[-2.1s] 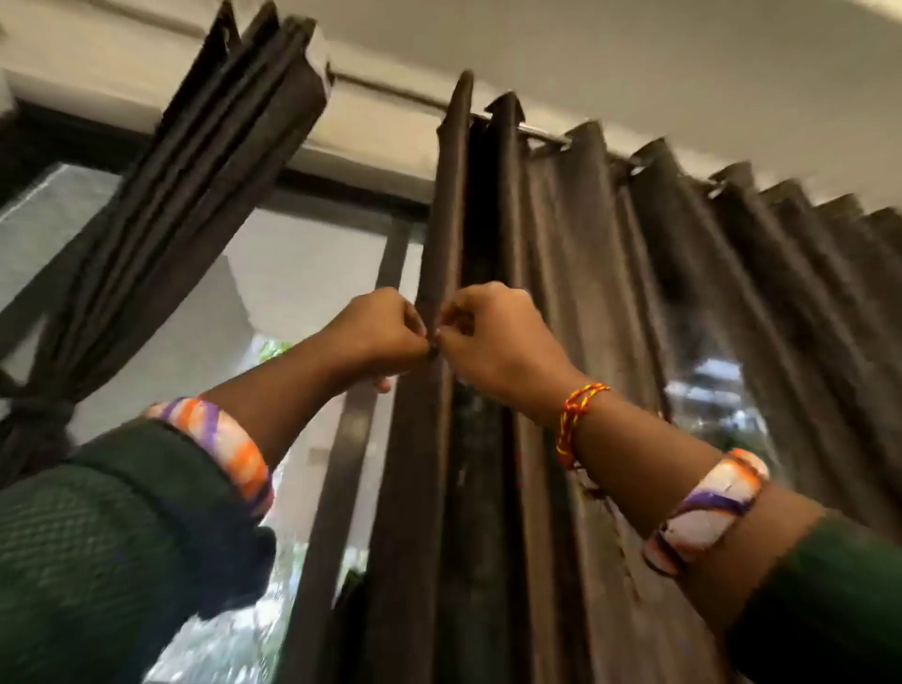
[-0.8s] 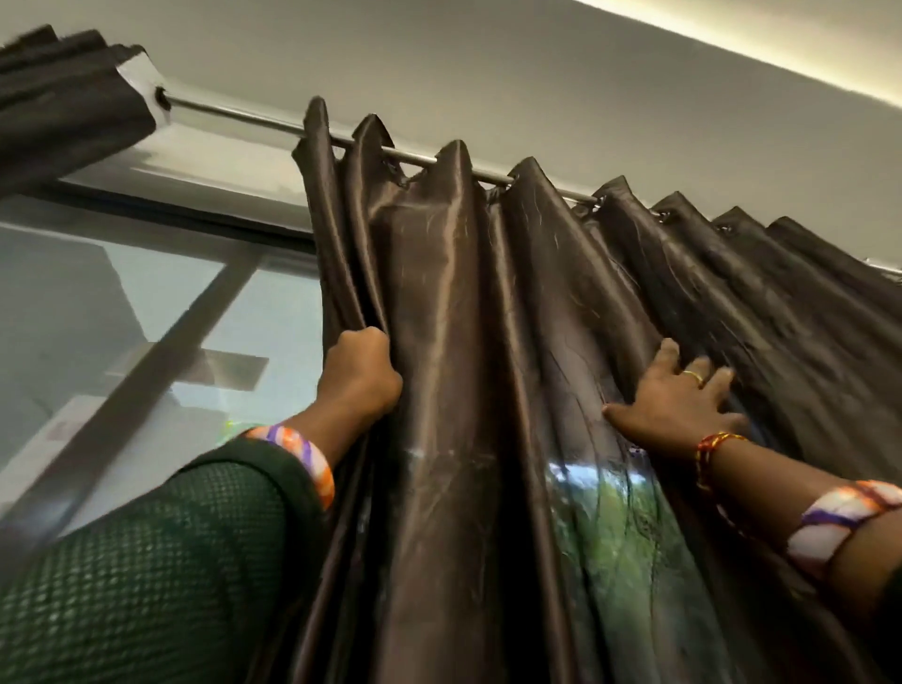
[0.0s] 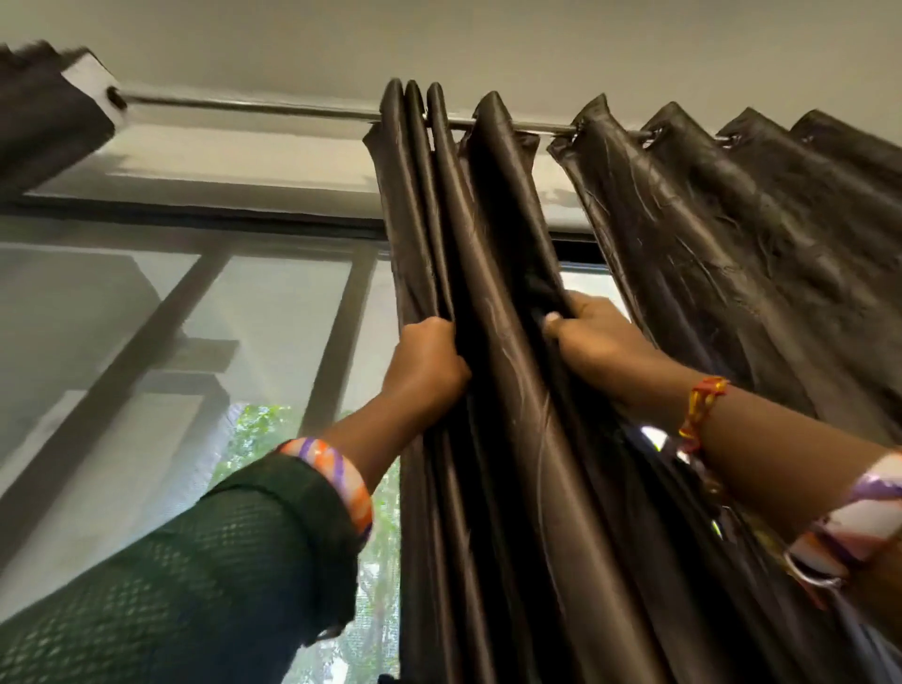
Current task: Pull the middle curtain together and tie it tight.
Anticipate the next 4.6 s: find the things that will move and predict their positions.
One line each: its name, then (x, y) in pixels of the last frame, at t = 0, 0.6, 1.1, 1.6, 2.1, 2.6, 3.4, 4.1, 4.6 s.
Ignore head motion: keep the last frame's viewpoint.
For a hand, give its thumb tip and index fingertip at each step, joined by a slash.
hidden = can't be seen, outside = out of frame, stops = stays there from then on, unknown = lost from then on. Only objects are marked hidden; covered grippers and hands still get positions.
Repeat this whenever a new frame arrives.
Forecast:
dark brown curtain: (507, 423) (141, 405) (136, 513) outside hidden hidden hidden hidden hidden
left hand: (451, 351)/(449, 349) (109, 250)/(115, 258) (120, 449)/(115, 369) outside/(96, 638) unknown
right hand: (546, 317)/(526, 315) (106, 243)/(141, 251) (144, 423)/(192, 353) outside unknown

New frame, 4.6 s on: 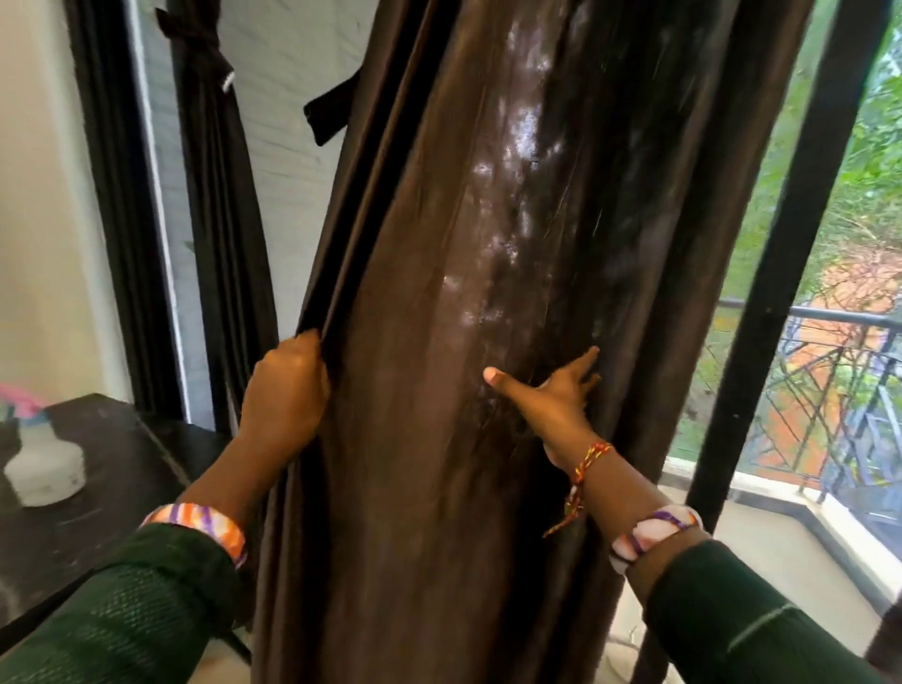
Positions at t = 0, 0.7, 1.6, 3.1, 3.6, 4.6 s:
dark brown curtain: (479, 310) (595, 338) (725, 369) (668, 347) (633, 344) (619, 346)
left hand: (306, 350)/(310, 355) (445, 398)/(444, 400) (506, 432)/(549, 340) (569, 392)/(559, 460) (508, 393)/(482, 428) (603, 416)/(595, 465)
right hand: (485, 373)/(593, 349) (640, 422)/(653, 422) (662, 528)/(685, 451) (547, 562)/(571, 452) (667, 440)/(794, 397) (562, 528)/(584, 432)

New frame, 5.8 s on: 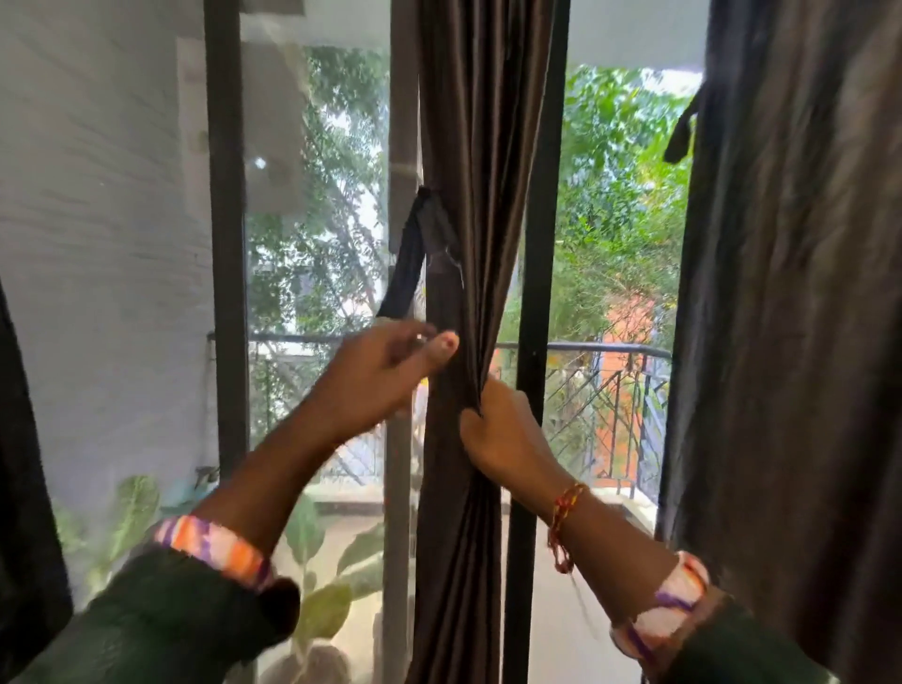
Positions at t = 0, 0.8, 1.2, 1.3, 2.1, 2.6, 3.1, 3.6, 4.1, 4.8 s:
dark brown curtain: (468, 324) (445, 241) (455, 205) (461, 207) (453, 197) (452, 143) (439, 127) (439, 150) (449, 136) (431, 132)
dark fabric tie strap: (410, 261) (401, 217) (409, 241) (420, 228) (385, 136) (365, 87) (322, 53) (555, 140) (484, 85) (416, 82)
left hand: (464, 338)/(456, 343) (446, 262)/(438, 243) (483, 256)/(472, 226) (488, 253)/(473, 233) (471, 121)/(458, 139) (439, 112)/(473, 134) (408, 63)/(435, 91) (418, 115)/(429, 152) (432, 114)/(454, 107) (389, 105)/(403, 105)
right hand: (470, 403)/(449, 381) (420, 419)/(417, 367) (406, 186)/(413, 211) (436, 218)/(430, 216) (442, 210)/(427, 200) (533, 134)/(521, 141) (509, 154)/(483, 178) (574, 144)/(573, 130) (491, 80)/(470, 73) (410, 29)/(414, 41)

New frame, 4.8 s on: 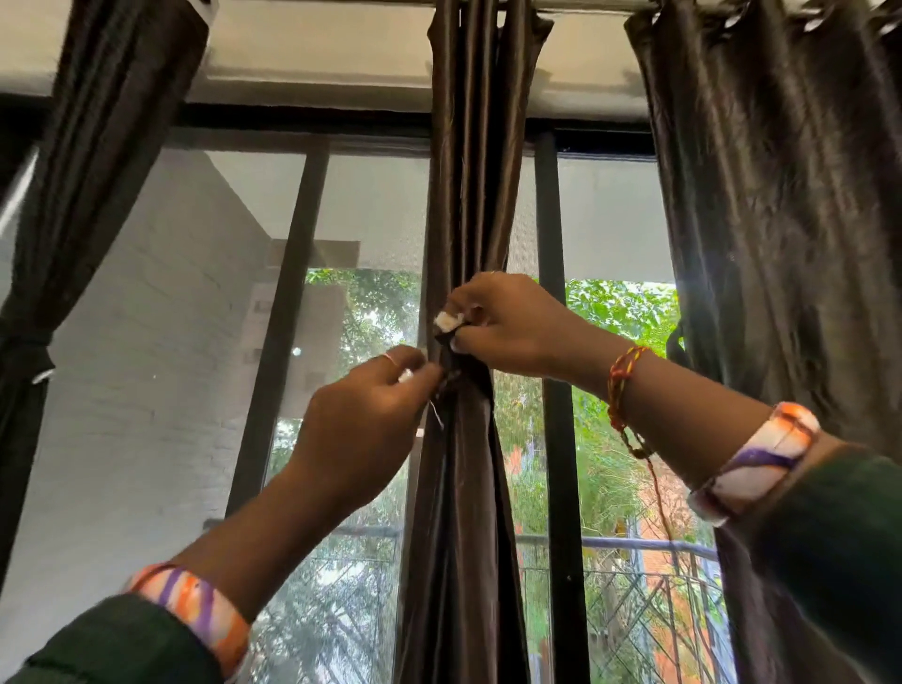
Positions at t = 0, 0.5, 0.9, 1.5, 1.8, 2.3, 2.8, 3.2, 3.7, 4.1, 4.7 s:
dark brown curtain: (462, 395) (449, 364) (459, 362) (460, 367) (451, 368) (454, 362) (436, 385) (455, 392) (419, 391) (761, 171) (761, 171)
dark fabric tie strap: (450, 353) (458, 324) (461, 337) (482, 339) (474, 351) (480, 331) (435, 383) (456, 374) (419, 374) (463, 415) hidden
left hand: (428, 380)/(439, 373) (450, 337)/(482, 318) (476, 329)/(463, 340) (490, 340)/(475, 313) (476, 332)/(463, 313) (461, 321)/(454, 309) (458, 378)/(446, 388) (438, 348)/(442, 375) (376, 352)/(386, 361) (452, 319)/(445, 312) (788, 292)/(771, 296)
right hand: (447, 324)/(449, 326) (423, 283)/(430, 297) (442, 299)/(449, 304) (482, 335)/(484, 336) (487, 344)/(471, 332) (477, 319)/(472, 309) (440, 394)/(453, 386) (457, 393)/(478, 391) (437, 411)/(444, 401) (537, 395)/(541, 397) (816, 340)/(817, 354)

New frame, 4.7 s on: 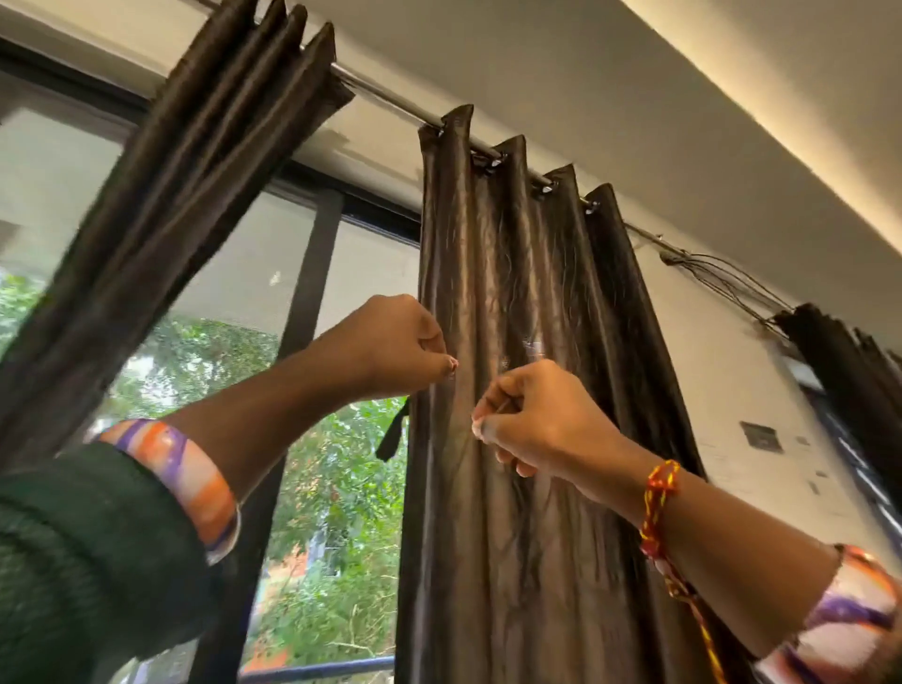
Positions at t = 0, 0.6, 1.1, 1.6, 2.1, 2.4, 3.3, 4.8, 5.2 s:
dark brown curtain: (543, 437) (558, 442) (644, 447) (683, 450) (621, 438) (596, 435) (612, 447) (649, 600) (691, 641)
left hand: (455, 356)/(445, 361) (482, 433)/(483, 360) (596, 421)/(596, 428) (659, 441)/(639, 434) (581, 447)/(586, 450) (570, 441)/(561, 441) (616, 452)/(618, 444) outside outside
right hand: (478, 415)/(476, 431) (525, 467)/(547, 448) (625, 472)/(601, 461) (718, 440)/(717, 417) (631, 454)/(621, 435) (585, 414)/(573, 394) (620, 450)/(602, 416) outside outside

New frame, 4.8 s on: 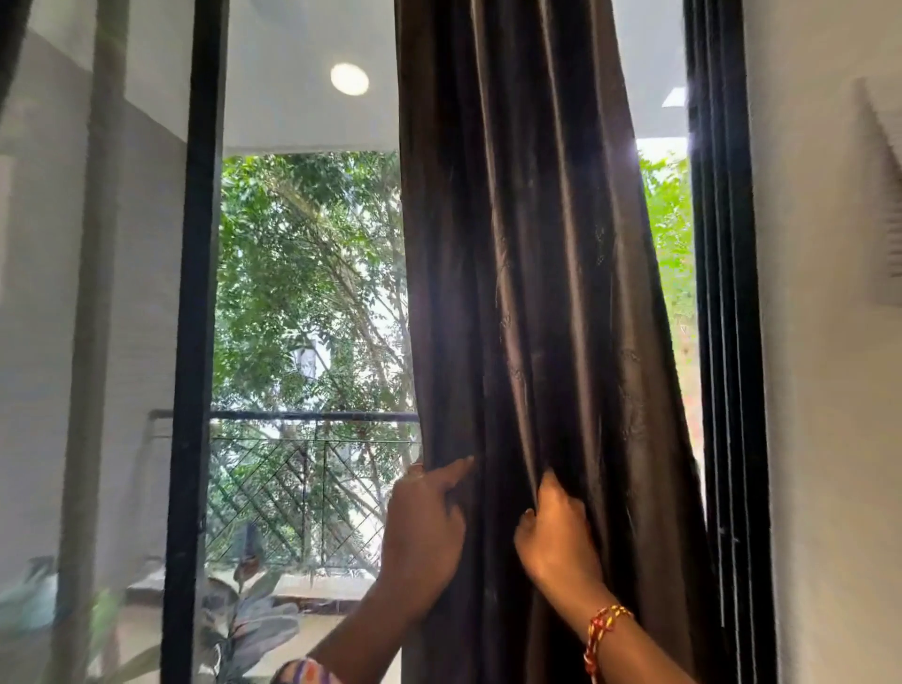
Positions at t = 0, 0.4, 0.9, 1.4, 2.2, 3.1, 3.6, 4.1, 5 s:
dark brown curtain: (536, 353) (490, 392) (452, 453) (464, 472) (501, 497) (470, 515) (463, 535) (504, 473) (492, 185)
left hand: (438, 501)/(476, 451) (455, 483)/(448, 538) (353, 509)/(356, 529) (375, 503)/(377, 524) (445, 617)/outside (453, 643)/(463, 646) (458, 664)/(449, 627) outside/(559, 572) (549, 275)/(547, 220)
right hand: (529, 508)/(543, 463) (473, 601)/(475, 491) (451, 577)/(515, 470) (478, 585)/(489, 558) outside/(445, 620) outside/(450, 648) outside/(463, 638) (554, 523)/(526, 487) (490, 94)/(486, 163)

